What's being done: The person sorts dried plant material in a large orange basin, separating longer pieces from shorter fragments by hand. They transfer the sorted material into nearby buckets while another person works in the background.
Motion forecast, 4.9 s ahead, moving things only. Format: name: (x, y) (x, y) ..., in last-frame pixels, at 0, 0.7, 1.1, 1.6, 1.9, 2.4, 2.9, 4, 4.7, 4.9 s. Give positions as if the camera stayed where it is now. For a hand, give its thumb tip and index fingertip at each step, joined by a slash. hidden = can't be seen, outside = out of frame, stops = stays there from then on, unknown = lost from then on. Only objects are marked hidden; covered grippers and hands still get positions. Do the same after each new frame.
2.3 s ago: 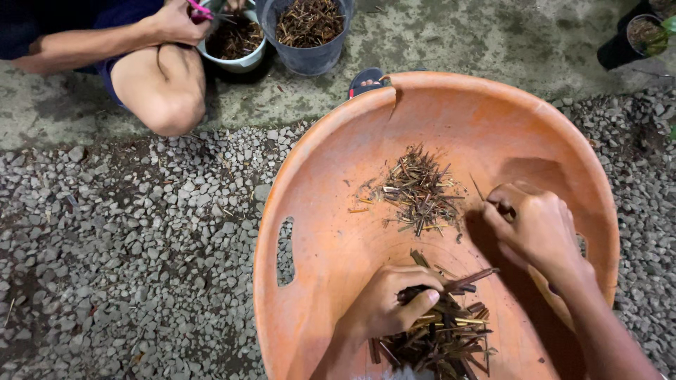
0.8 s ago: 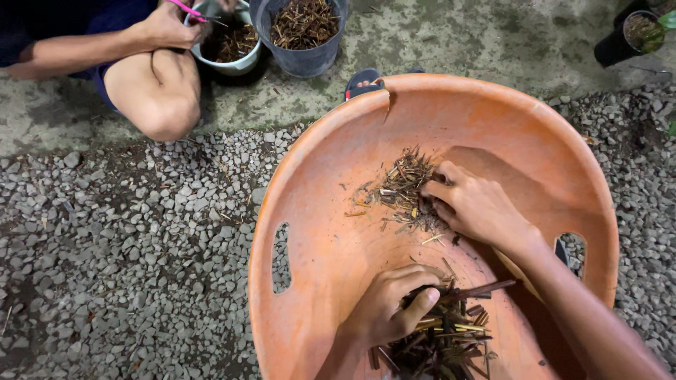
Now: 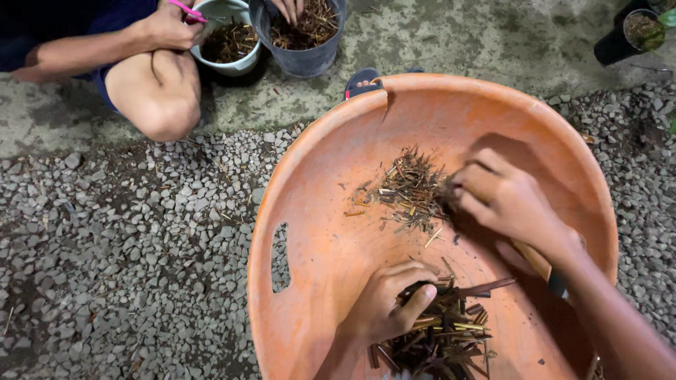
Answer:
left hand: (430, 290)/(432, 282) (414, 274)/(421, 272) (410, 268)/(420, 261) (437, 294)/(442, 294) (436, 293)/(442, 293) (438, 295)/(444, 291) (435, 290)/(440, 287) (423, 274)/(434, 272) stops
right hand: (461, 196)/(460, 186) (476, 219)/(467, 210) (464, 265)/(457, 262) (430, 241)/(429, 232) (488, 198)/(495, 191) (454, 205)/(453, 197) (485, 201)/(477, 192) (422, 192)/(428, 175) (421, 187)/(423, 174) (409, 195)/(405, 178)

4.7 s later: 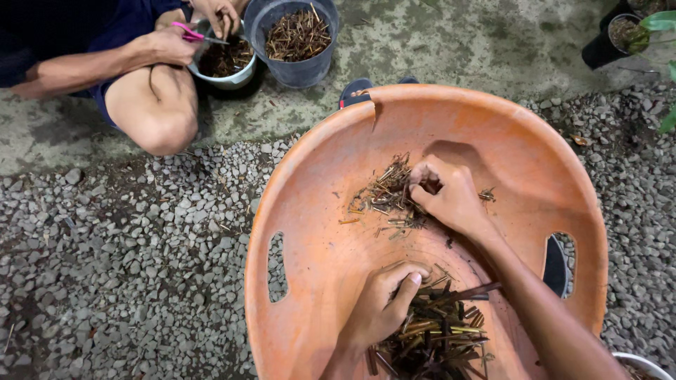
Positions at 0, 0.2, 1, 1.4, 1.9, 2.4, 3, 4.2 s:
left hand: (417, 275)/(427, 274) (416, 275)/(426, 274) (416, 275)/(426, 271) (417, 276)/(432, 275) (428, 285)/(438, 285) (425, 288)/(433, 284) (421, 282)/(430, 280) (419, 277)/(434, 277)
right hand: (414, 189)/(415, 176) (402, 197)/(397, 181) (446, 201)/(457, 190) (440, 231)/(436, 224) (424, 195)/(419, 180) (390, 200)/(386, 185) (400, 195)/(395, 183) (434, 205)/(430, 192)

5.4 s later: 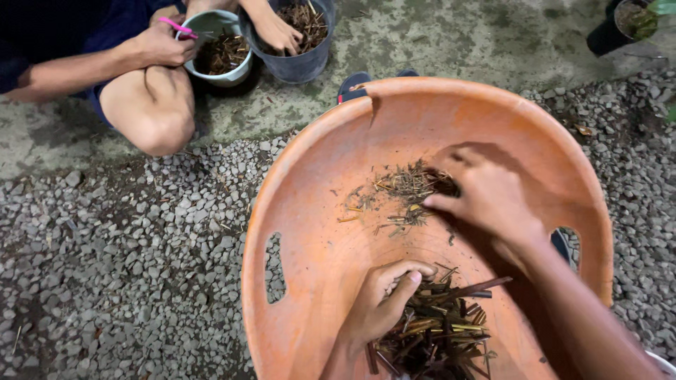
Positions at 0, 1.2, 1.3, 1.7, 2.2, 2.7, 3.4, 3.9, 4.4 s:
right hand: (433, 200)/(442, 167) (430, 198)/(431, 187) (422, 203)/(425, 194) (424, 207)/(434, 200) (462, 238)/(462, 237) (423, 196)/(433, 188) (409, 199)/(404, 187) (415, 194)/(416, 185) (386, 186)/(389, 176)

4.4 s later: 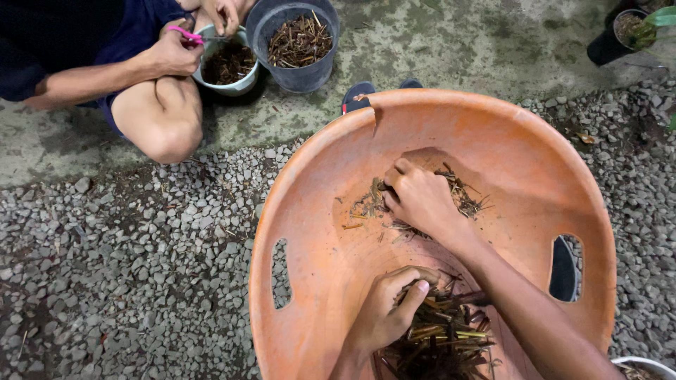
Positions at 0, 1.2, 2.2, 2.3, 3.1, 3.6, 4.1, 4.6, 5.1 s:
pile of short dried plant fragments: (380, 201) (380, 201) (424, 201) (421, 202) (431, 198) (408, 201) (513, 189) outside hidden
left hand: (423, 283)/(433, 281) (451, 300)/(458, 284) (392, 212)/(399, 193) (377, 211)/(386, 193) (374, 213)/(386, 200) (368, 215)/(379, 203) (389, 220)/(395, 210) (395, 227)/(398, 216) (402, 231)/(408, 224)
right hand: (390, 194)/(393, 184) (490, 320)/(486, 307) (433, 229)/(444, 177) (420, 253)/(413, 198) (431, 235)/(428, 182) (401, 219)/(399, 208) (495, 191)/(489, 190) outside outside

